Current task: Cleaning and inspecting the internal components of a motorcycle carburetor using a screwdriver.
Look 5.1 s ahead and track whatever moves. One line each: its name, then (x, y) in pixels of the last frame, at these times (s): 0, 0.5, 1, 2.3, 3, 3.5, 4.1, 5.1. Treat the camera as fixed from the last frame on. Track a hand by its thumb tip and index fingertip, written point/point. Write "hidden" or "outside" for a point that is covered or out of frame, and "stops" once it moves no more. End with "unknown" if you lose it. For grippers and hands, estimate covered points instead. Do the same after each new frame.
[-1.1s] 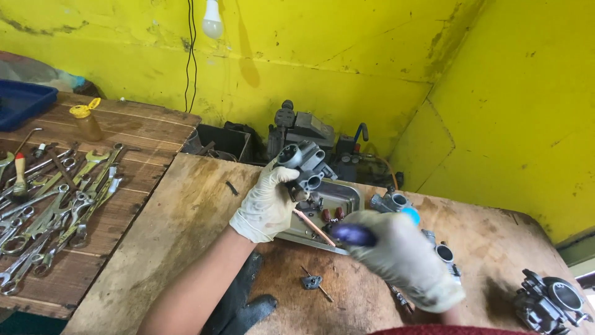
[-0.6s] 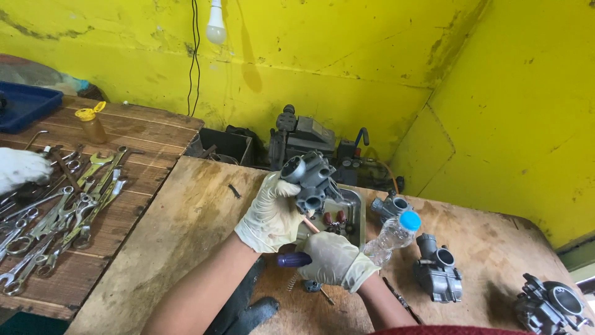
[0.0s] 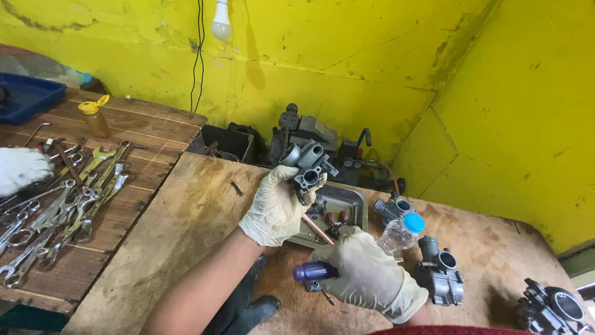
grey carburetor body: (310, 165) (323, 177) (332, 192) (319, 173) stops
purple-handled screwdriver: (315, 272) (308, 297) (309, 289) (400, 210) (389, 209) (377, 215) (370, 221) (370, 219)
metal throttle slide cylinder: hidden hidden hidden (360, 202) (353, 195) (346, 195) stops
left hand: (297, 170)/(301, 149) (320, 186)/(319, 158) (328, 209)/(326, 172) (313, 181)/(314, 167) (315, 183)/(317, 169) (317, 182)/(319, 169) (318, 181)/(321, 167) (321, 185)/(316, 163)
right hand: (317, 279)/(322, 273) (327, 295)/(311, 277) (326, 293)/(302, 268) (364, 205)/(357, 189) (359, 205)/(355, 187) (351, 202)/(352, 204) (347, 202)/(350, 185) (343, 211)/(344, 189)

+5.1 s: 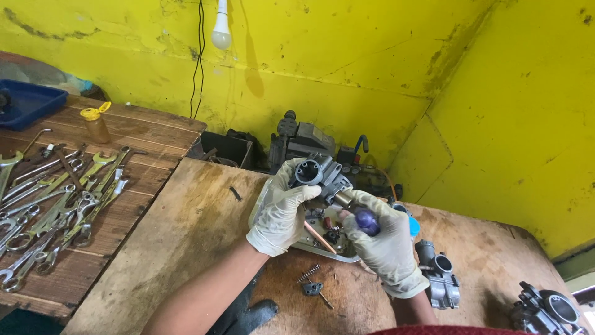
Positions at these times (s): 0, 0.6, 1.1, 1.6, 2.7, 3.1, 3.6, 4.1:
purple-handled screwdriver: (367, 221) (387, 214) (379, 222) (375, 228) (390, 215) (381, 217) (386, 213) (377, 208)
left hand: (319, 188)/(314, 168) (320, 190)/(316, 170) (320, 191)/(313, 167) (323, 191)/(318, 169) (322, 196)/(298, 162) (321, 192)/(300, 161) stops
right hand: (341, 214)/(342, 192) (353, 206)/(356, 209) (357, 202)/(352, 206) (357, 206)/(352, 205) (357, 204)/(365, 197) (348, 199)/(353, 197) (351, 207)/(362, 199) (345, 200)/(349, 185)

